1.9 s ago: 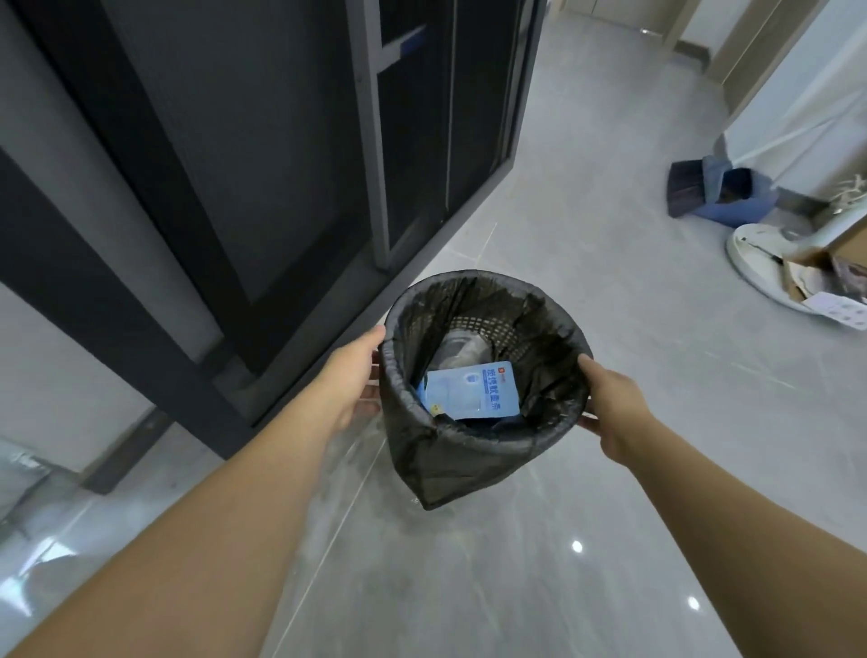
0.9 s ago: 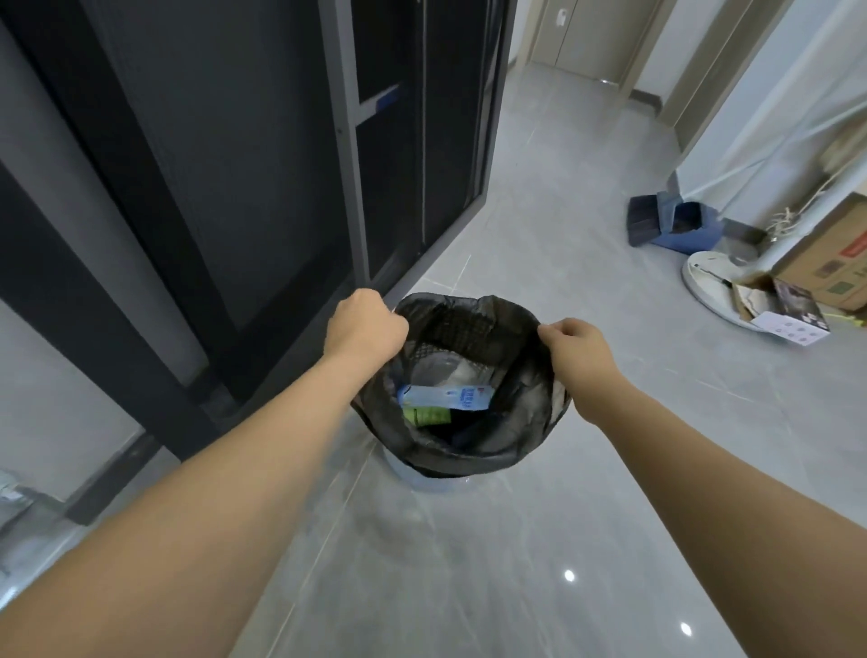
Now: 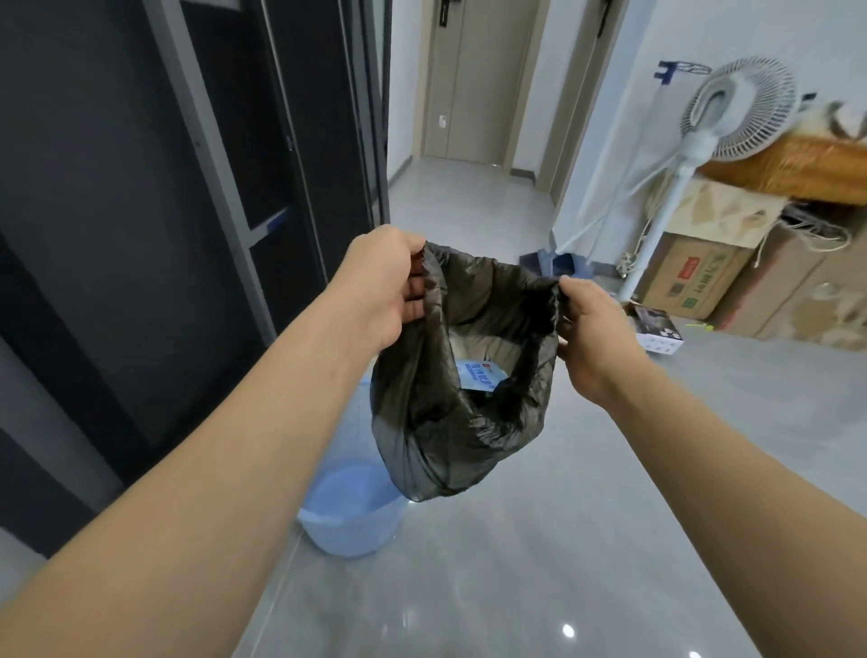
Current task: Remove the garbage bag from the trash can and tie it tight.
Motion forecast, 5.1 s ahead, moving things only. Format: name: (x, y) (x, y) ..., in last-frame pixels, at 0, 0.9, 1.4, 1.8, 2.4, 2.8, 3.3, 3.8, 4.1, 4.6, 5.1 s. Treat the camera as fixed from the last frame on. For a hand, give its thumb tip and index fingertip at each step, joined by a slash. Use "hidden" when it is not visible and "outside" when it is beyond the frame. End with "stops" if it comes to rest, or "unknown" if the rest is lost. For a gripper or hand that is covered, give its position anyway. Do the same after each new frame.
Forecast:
black garbage bag: (463, 369) (600, 570) (580, 569) (572, 577) (585, 548) (608, 514) (593, 514) (592, 544) (581, 563) (573, 600) (598, 657)
left hand: (419, 248)/(431, 250) (552, 504)/(559, 511) (507, 549)/(516, 561) (527, 577)/(532, 584) (496, 547)/(509, 547) (493, 432)/(496, 428) (547, 484)/(512, 494) (461, 469)/(461, 480) (480, 486)/(490, 498) (583, 583)/(501, 599) outside
right hand: (554, 284)/(549, 287) (672, 522)/(657, 528) (645, 555)/(643, 567) (643, 585)/(639, 586) (663, 558)/(664, 561) (713, 465)/(724, 465) (747, 461)/(767, 474) (685, 439)/(688, 458) (611, 589)/(612, 495) (675, 628)/(707, 624) outside

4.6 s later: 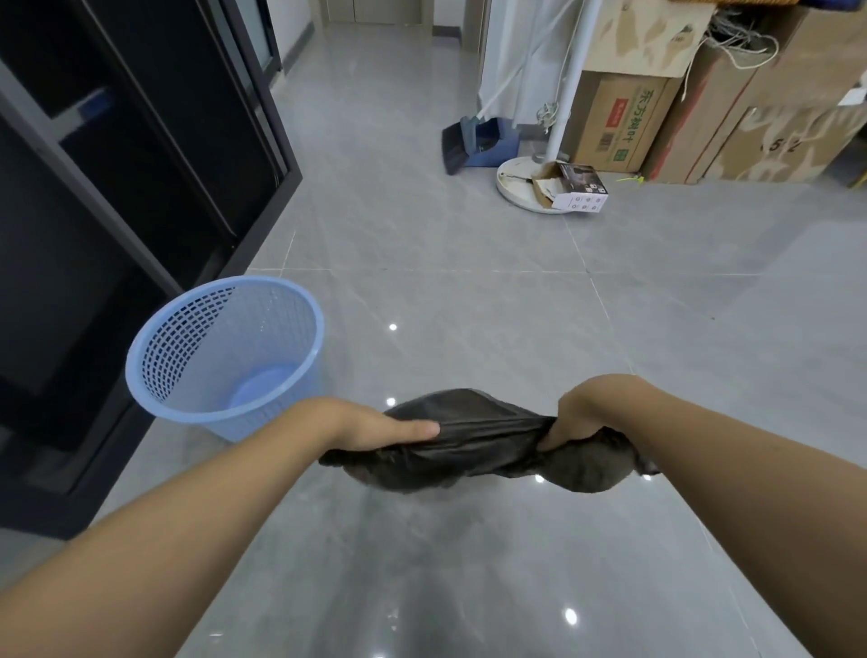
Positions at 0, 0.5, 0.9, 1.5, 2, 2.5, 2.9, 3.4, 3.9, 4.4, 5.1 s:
black garbage bag: (454, 441) (474, 482) (472, 417) (480, 399) (457, 426) (476, 439) (500, 437) (498, 446) (502, 438) (489, 435) (476, 461)
left hand: (445, 422)/(388, 455) (419, 541)/(393, 554) (397, 412)/(395, 400) (442, 363)/(431, 367) (461, 429)/(432, 479) (469, 502)/(484, 492) (484, 448)/(456, 458) (429, 454)/(429, 448) (443, 471)/(452, 482) (431, 406)/(426, 404) (412, 378)/(403, 382)
right hand: (542, 444)/(577, 437) (552, 498)/(573, 504) (538, 370)/(563, 390) (545, 376)/(579, 379) (514, 396)/(522, 402) (554, 443)/(559, 442) (541, 432)/(571, 461) (547, 410)/(564, 426) (538, 360)/(529, 340) (512, 371)/(497, 352) (466, 420)/(462, 424)

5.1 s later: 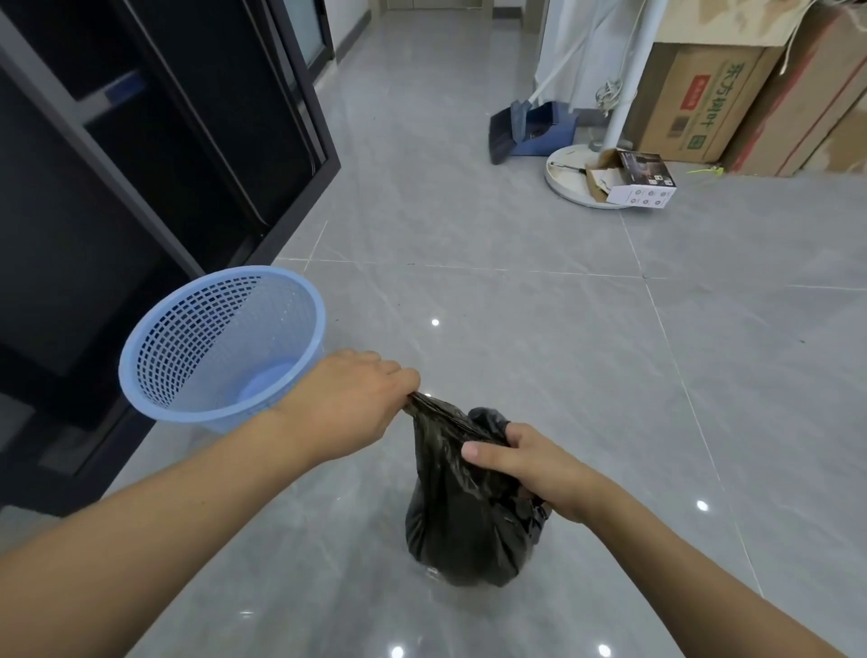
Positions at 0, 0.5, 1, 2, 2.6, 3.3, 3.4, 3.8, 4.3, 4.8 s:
black garbage bag: (470, 502) (463, 490) (462, 478) (445, 396) (456, 470) (464, 457) (466, 447) (472, 448) (464, 460) (468, 467)
left hand: (403, 395)/(392, 399) (424, 371)/(427, 386) (417, 373)/(413, 391) (424, 300)/(436, 317) (459, 440)/(455, 401) (449, 386)/(445, 390) (449, 385)/(446, 389) (444, 380)/(442, 387) (425, 404)/(435, 381) (460, 444)/(444, 456)
right hand: (459, 453)/(460, 453) (446, 474)/(439, 467) (458, 478)/(472, 484) (525, 350)/(510, 334) (478, 406)/(507, 414) (508, 415)/(510, 430) (512, 410)/(510, 424) (508, 428)/(513, 444) (502, 405)/(503, 419) (496, 407)/(479, 427)

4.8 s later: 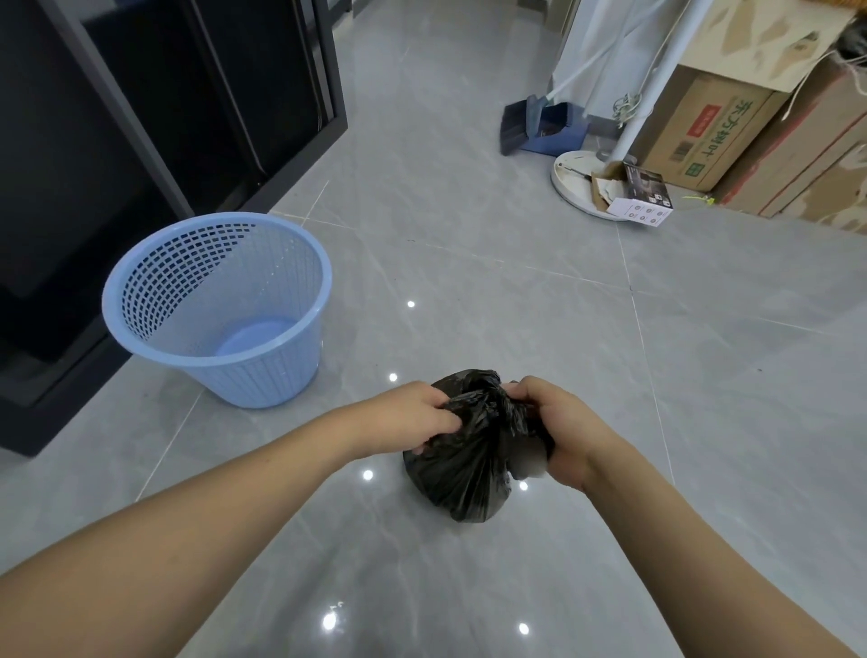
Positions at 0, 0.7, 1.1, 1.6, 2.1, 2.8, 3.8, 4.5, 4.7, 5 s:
black garbage bag: (467, 445) (474, 456) (467, 466) (476, 457) (491, 430) (492, 438) (469, 461) (499, 476) (494, 470) (496, 455)
left hand: (462, 422)/(445, 432) (394, 411)/(361, 431) (430, 468)/(416, 430) (419, 432)/(389, 439) (427, 420)/(424, 421) (423, 384)/(420, 392) (450, 374)/(453, 361) (453, 421)/(453, 426) (439, 428)/(451, 424) (426, 405)/(441, 399)
right hand: (501, 391)/(484, 408) (525, 432)/(569, 467) (510, 464)/(546, 495) (552, 420)/(579, 445) (515, 404)/(508, 382) (489, 443)/(505, 451) (521, 396)/(517, 401) (516, 424)/(533, 428) (518, 411)/(518, 426) (546, 396)/(549, 404)

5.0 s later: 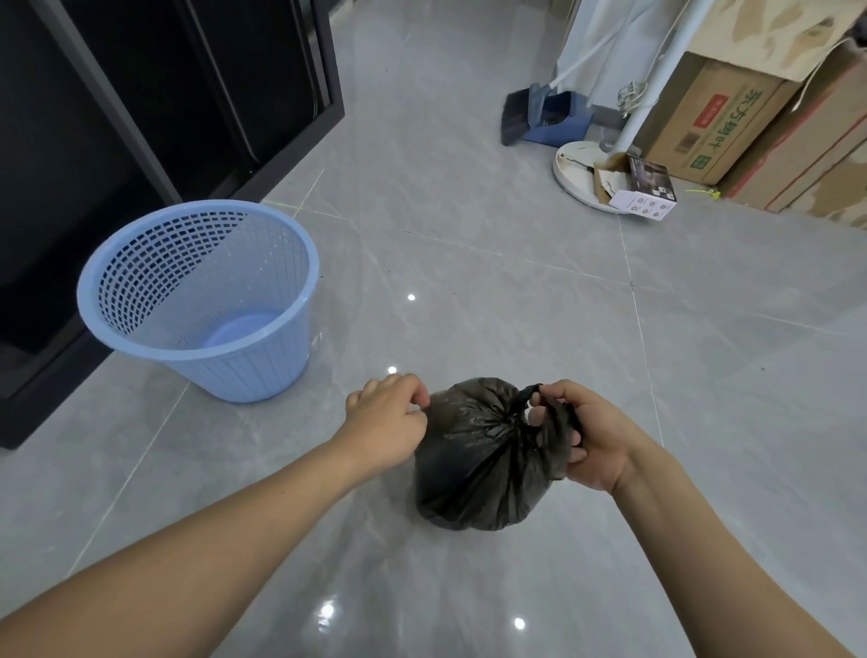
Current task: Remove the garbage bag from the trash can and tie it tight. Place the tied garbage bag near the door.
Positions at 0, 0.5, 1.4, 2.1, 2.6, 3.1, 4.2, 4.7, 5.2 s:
black garbage bag: (485, 454) (485, 448) (476, 471) outside hidden hidden hidden hidden hidden
left hand: (414, 402)/(430, 396) (487, 421)/(470, 447) (426, 436)/(426, 366) outside unknown
right hand: (537, 395)/(540, 403) (521, 404)/(524, 411) (530, 437)/(536, 457) outside unknown

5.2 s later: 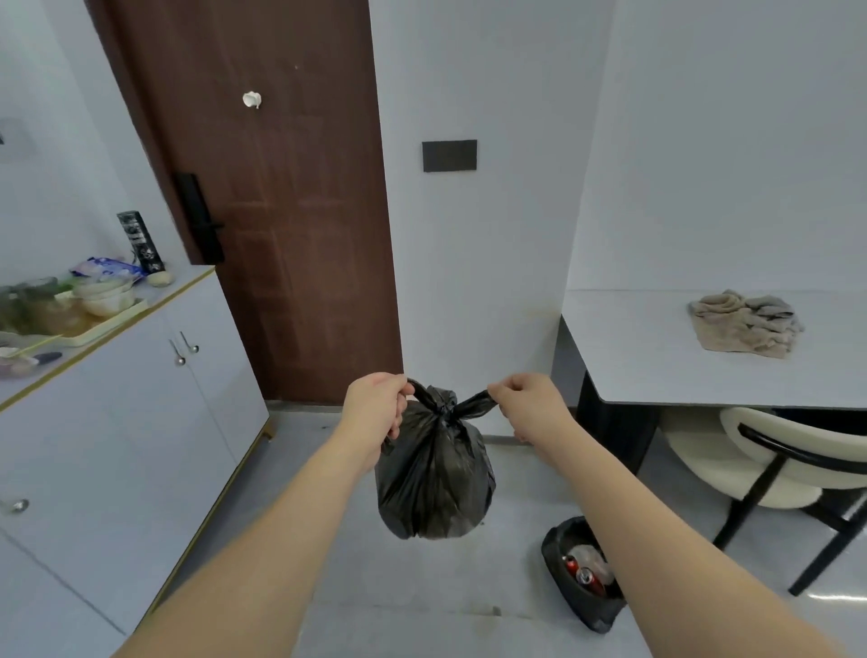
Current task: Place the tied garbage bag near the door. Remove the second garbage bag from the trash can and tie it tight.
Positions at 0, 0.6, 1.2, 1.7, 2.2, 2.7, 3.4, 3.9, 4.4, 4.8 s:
black garbage bag: (435, 465) (406, 327) (421, 370) (431, 428) (433, 428) (433, 428) (433, 428) hidden hidden hidden
left hand: (400, 383)/(412, 392) (388, 310)/(395, 315) (407, 366)/(412, 370) (418, 423)/(422, 426) (423, 382)/(421, 383) (440, 249)/(434, 238) (461, 223)/(458, 212) (577, 247)/(580, 234) (747, 311)/(763, 295) (751, 355)/(768, 342)
right hand: (493, 384)/(496, 399) (448, 314)/(441, 317) (444, 368)/(439, 368) (446, 422)/(442, 423) (447, 381)/(452, 380) (467, 247)/(474, 239) (508, 234)/(521, 223) (632, 272)/(652, 263) (826, 371)/outside (821, 416)/(862, 417)

